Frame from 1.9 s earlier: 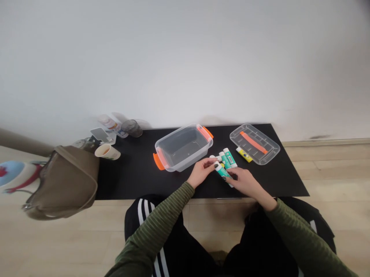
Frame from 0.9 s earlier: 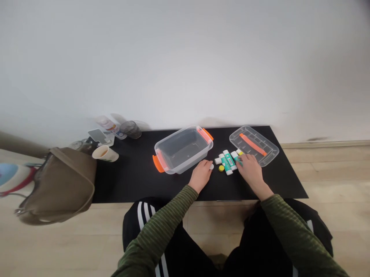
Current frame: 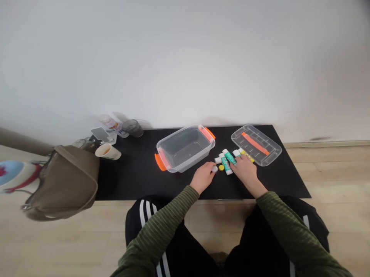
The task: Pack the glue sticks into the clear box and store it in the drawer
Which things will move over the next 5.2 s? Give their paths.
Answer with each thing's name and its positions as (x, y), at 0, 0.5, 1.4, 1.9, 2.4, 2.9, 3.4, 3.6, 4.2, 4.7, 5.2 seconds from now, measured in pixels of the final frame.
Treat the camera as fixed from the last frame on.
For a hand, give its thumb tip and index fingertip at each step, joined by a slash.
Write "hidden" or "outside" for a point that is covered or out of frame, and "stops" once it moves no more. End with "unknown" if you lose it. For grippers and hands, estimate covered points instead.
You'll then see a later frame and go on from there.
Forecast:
green and white glue stick: (230, 158) (232, 155) (228, 167) (228, 168) (227, 174) (235, 164) stops
white glue stick cap: (214, 168) (210, 160) (214, 163) (215, 164) (219, 169) (230, 157) stops
white glue stick cap: (218, 160) (218, 160) (218, 160) (218, 160) (218, 160) (218, 160) (215, 161) (213, 164) (213, 164) (210, 162) (212, 159)
left hand: (214, 172)/(217, 167) (211, 159)/(212, 158) (212, 160)/(213, 160) (214, 164)/(215, 160) (220, 170)/(220, 164) (216, 164)/(218, 159) (213, 167)/(218, 161) (212, 166)/(215, 162) (212, 168)/(215, 162) (211, 165)/(212, 159) (210, 159)/(212, 155)
right hand: (232, 162)/(235, 164) (235, 161)/(237, 158) (233, 171)/(231, 164) (233, 173)/(231, 165) (230, 179)/(228, 173) (235, 168)/(236, 165) (235, 165)/(238, 164) (235, 165)/(238, 163) (227, 169)/(228, 165) (227, 168)/(230, 168) (231, 175)/(228, 169)

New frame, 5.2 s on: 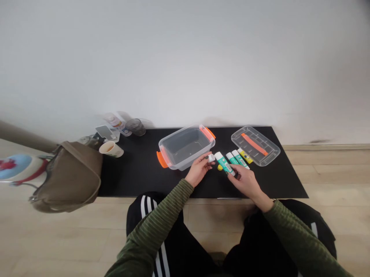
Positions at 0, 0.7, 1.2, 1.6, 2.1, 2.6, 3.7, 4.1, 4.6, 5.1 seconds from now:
yellow glue stick: (246, 156) (246, 156) (246, 156) (246, 156) (246, 156) (246, 156) (243, 155) (240, 155) (229, 167) (226, 168)
white glue stick cap: (212, 158) (215, 163) (217, 165) (217, 166) (224, 159) (226, 157) (222, 159) stops
yellow glue stick cap: (220, 168) (220, 168) (220, 168) (220, 168) (220, 168) (220, 170) (219, 173) (218, 169) (216, 161) (217, 164)
left hand: (209, 158)/(212, 154) (212, 161)/(214, 158) (215, 165)/(216, 158) (217, 166)/(219, 159) (221, 170)/(218, 156) (219, 173)/(222, 171) (219, 175)/(223, 172) (219, 172)/(221, 168) (215, 161)/(215, 161) (217, 164)/(216, 163)
right hand: (229, 174)/(228, 168) (236, 173)/(231, 165) (236, 175)/(231, 167) (235, 177)/(231, 170) (231, 173)/(232, 169) (231, 170)/(234, 166) (247, 159)/(246, 158) (243, 160)/(242, 157) (232, 171)/(229, 166) (231, 172)/(227, 166)

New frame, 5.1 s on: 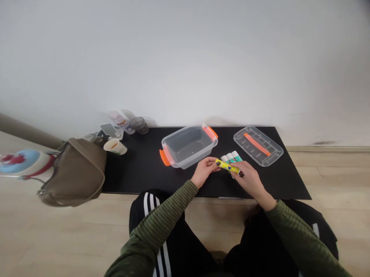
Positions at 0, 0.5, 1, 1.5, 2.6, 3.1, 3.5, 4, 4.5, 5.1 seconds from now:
green and white glue stick: (238, 158) (238, 158) (238, 158) (238, 158) (238, 158) (238, 158) (238, 158) (240, 160) (240, 158) (196, 173)
yellow glue stick: (229, 167) (227, 169) (223, 173) (223, 170) (182, 181) (183, 186) (179, 192) (181, 193) stops
yellow glue stick cap: (219, 163) (218, 164) (220, 165) (221, 164) (181, 176) (180, 178) (176, 183) (178, 184) (179, 183) (179, 181)
clear box with orange latches: (189, 146) (189, 146) (189, 146) (192, 147) (199, 174) (199, 174) (197, 172) (199, 173) stops
left hand: (220, 163)/(219, 162) (221, 167)/(219, 163) (224, 169)/(223, 163) (169, 146)/(167, 142) (177, 185)/(170, 175) (176, 186)/(171, 175) (173, 184)/(168, 175) (173, 182)/(170, 173) (174, 181)/(171, 172) (178, 182)/(173, 173)
right hand: (233, 171)/(229, 166) (233, 174)/(229, 168) (224, 181)/(222, 174) (225, 177)/(224, 171) (188, 185)/(191, 181) (188, 188)/(190, 185) (242, 155)/(241, 152) (243, 162)/(244, 161) (243, 162)/(244, 161) (200, 176)/(203, 175)

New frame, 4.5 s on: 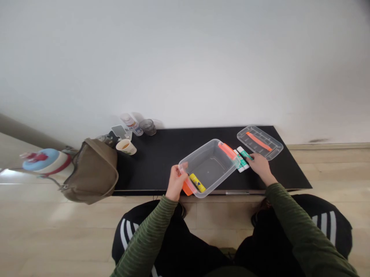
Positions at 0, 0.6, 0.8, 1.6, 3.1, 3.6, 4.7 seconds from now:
green and white glue stick: (245, 155) (206, 167) (201, 171) (202, 176) stops
green and white glue stick: (242, 161) (242, 161) (242, 161) hidden (239, 147) (206, 170) (207, 173)
white glue stick cap: hidden hidden hidden hidden (237, 135) (202, 165) (201, 166)
right hand: (248, 158)/(248, 157) (210, 170)/(213, 169) (205, 174)/(208, 173) (218, 156)/(216, 158) (240, 151)/(239, 147) (209, 173)/(212, 172) (256, 144)/(250, 141)

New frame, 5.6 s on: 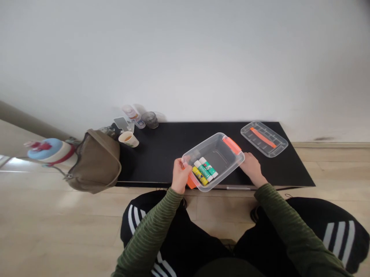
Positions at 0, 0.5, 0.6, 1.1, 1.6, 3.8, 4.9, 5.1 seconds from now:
green and white glue stick: (203, 172) (206, 171) (207, 171) (213, 172) (213, 170) (217, 158) stops
green and white glue stick: (209, 168) (211, 168) (212, 168) (219, 170) (219, 168) (223, 158) stops
green and white glue stick: (235, 151) (234, 147) (223, 156) (225, 167) (225, 166) (239, 159) stops
yellow glue stick: (200, 176) (202, 176) (203, 175) (208, 175) (207, 172) (212, 158) stops
white glue stick cap: (203, 161) (206, 160) (207, 160) (215, 161) (215, 159) hidden hidden hidden
white glue stick cap: hidden (233, 137) (219, 149) (221, 159) (221, 158) hidden hidden hidden
yellow glue stick cap: (195, 170) (197, 169) (198, 168) (205, 167) (205, 165) hidden hidden hidden
clear box with orange latches: (213, 162) (215, 163) (216, 163) (227, 167) (227, 163) (231, 153) stops
clear lid with orange handle: (264, 138) (264, 138) (264, 138) (264, 138) (264, 138) (232, 150) stops
left hand: (190, 167)/(187, 161) (193, 167)/(190, 160) (194, 167)/(191, 159) (202, 165)/(200, 157) (203, 158)/(200, 153) (200, 138)/(207, 143) (207, 142)/(206, 142) (207, 145)/(199, 140)
right hand: (239, 159)/(241, 159) (233, 152)/(235, 148) (224, 160)/(226, 159) (224, 169)/(226, 167) (227, 163)/(226, 162) (243, 132)/(241, 130) (237, 134)/(237, 131) (248, 133)/(248, 130)

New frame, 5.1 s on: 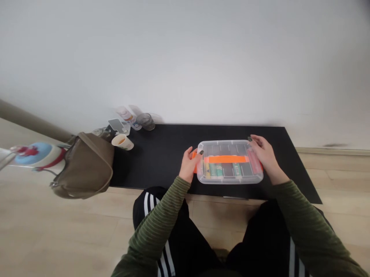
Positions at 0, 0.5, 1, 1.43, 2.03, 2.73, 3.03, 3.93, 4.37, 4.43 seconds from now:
green and white glue stick: (213, 169) (213, 169) (213, 169) (213, 169) (213, 170) (213, 168) (215, 169) (211, 232) (211, 226) (212, 224)
green and white glue stick: (219, 169) (219, 169) (219, 169) (219, 169) (221, 170) (220, 168) (221, 169) (219, 231) (218, 226) (219, 225)
green and white glue stick: (237, 169) (237, 169) (237, 169) (237, 169) (238, 170) (237, 166) (239, 167) (239, 225) (226, 224) (226, 222)
yellow glue stick: (207, 170) (207, 170) (207, 170) (207, 170) (207, 169) (206, 168) (208, 169) (205, 234) (204, 226) (205, 224)
clear box with orange latches: (230, 165) (230, 165) (230, 165) (230, 165) (229, 165) (229, 166) (228, 167) (225, 228) (216, 222) (215, 221)
clear lid with orange handle: (229, 161) (229, 161) (229, 161) (228, 161) (229, 160) (228, 157) (228, 157) (225, 220) (215, 214) (215, 215)
white drawer with handle: hidden hidden hidden hidden (236, 200) (235, 195) (239, 206) (241, 242) stops
left hand: (203, 153)/(194, 147) (208, 159)/(201, 151) (205, 158)/(196, 147) (204, 158)/(195, 147) (207, 158)/(204, 153) (208, 157)/(205, 154) (209, 157)/(206, 154) (196, 224)/(193, 209) (199, 216)/(196, 207) (199, 216)/(196, 206)
right hand: (249, 141)/(249, 137) (250, 153)/(249, 153) unknown

